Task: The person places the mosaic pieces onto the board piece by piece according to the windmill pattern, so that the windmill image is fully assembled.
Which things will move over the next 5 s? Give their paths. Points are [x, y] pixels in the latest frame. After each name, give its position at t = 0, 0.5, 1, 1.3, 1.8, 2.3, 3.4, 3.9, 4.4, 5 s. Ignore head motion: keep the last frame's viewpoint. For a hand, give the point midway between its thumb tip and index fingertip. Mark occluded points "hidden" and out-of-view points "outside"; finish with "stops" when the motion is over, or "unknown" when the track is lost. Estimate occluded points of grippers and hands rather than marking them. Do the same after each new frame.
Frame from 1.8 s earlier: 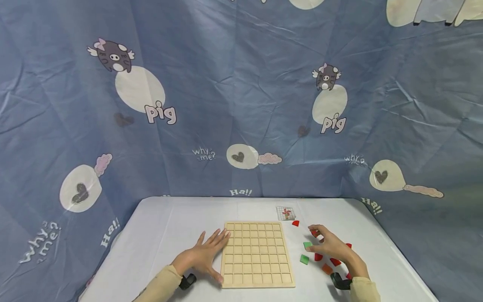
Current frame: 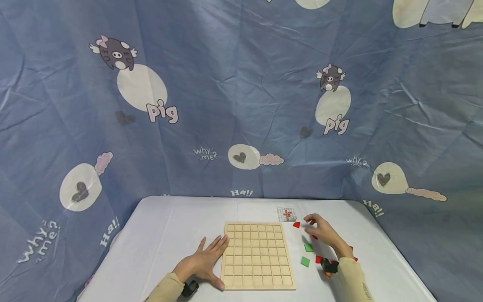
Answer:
red quarter-circle mosaic piece: [297, 225] [297, 225] [296, 224] [296, 225] [297, 226] [294, 226] [269, 225] [259, 231] [256, 234] [255, 234]
right hand: [299, 224] [295, 223] [294, 225] [294, 225] [294, 227] [291, 227] [266, 225] [255, 230] [252, 233] [251, 233]

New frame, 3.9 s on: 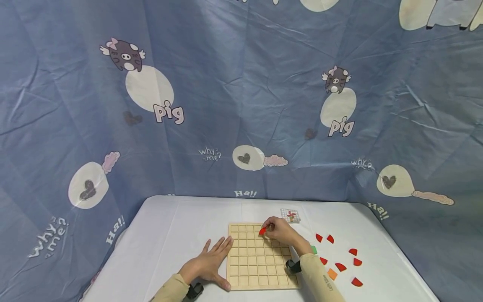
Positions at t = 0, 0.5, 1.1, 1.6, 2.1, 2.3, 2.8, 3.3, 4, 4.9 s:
right hand: [259, 231] [256, 234] [254, 234] [254, 236] [254, 235] [254, 235] [254, 235] [262, 233] [290, 231] [315, 237]

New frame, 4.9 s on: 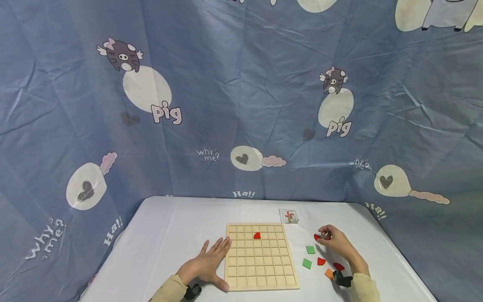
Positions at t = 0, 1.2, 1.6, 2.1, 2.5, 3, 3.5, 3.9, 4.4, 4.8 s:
red quarter-circle mosaic piece: [317, 237] [316, 236] [304, 231] [279, 232] [264, 236] [258, 241] stops
right hand: [313, 237] [311, 238] [298, 234] [274, 234] [259, 238] [253, 243] stops

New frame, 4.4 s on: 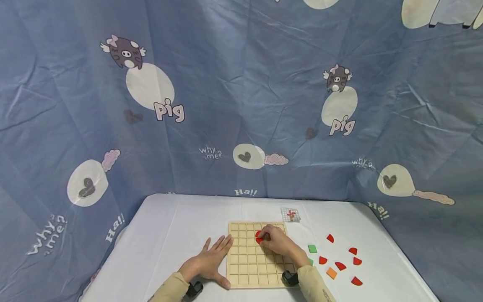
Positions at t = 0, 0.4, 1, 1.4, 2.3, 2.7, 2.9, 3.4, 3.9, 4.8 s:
red quarter-circle mosaic piece: [331, 238] [331, 238] [331, 238] [331, 238] [331, 237] [331, 236] [331, 236] [327, 238] [328, 238] [314, 233]
right hand: [255, 241] [255, 240] [263, 236] [291, 233] [326, 239] [326, 239] [326, 239] [323, 240] [323, 240] [310, 234]

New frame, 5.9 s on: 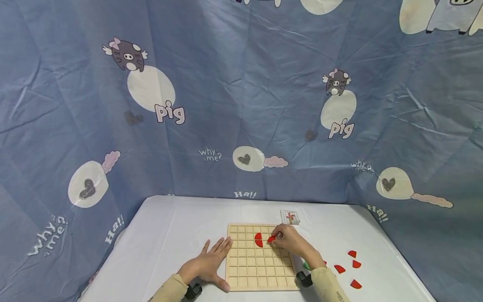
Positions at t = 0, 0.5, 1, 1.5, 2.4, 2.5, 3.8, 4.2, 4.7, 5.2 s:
right hand: [267, 239] [263, 243] [263, 241] [262, 243] [263, 245] [263, 245] [308, 238] [331, 242] [350, 247] [349, 251]

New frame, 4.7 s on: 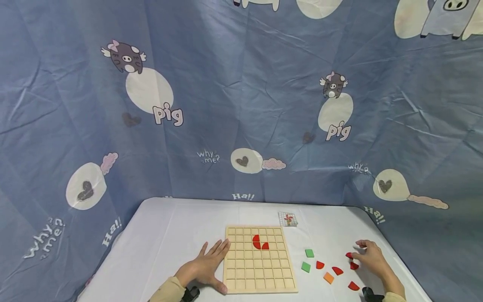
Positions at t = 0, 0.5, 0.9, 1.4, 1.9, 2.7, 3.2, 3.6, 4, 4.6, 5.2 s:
red quarter-circle mosaic piece: [349, 255] [350, 253] [350, 252] [338, 248] [323, 241] [324, 243] [323, 242] [319, 239] [305, 237] [282, 240] [273, 243]
right hand: [348, 248] [347, 252] [345, 255] [335, 251] [319, 244] [319, 245] [318, 244] [313, 241] [298, 239] [274, 242] [267, 245]

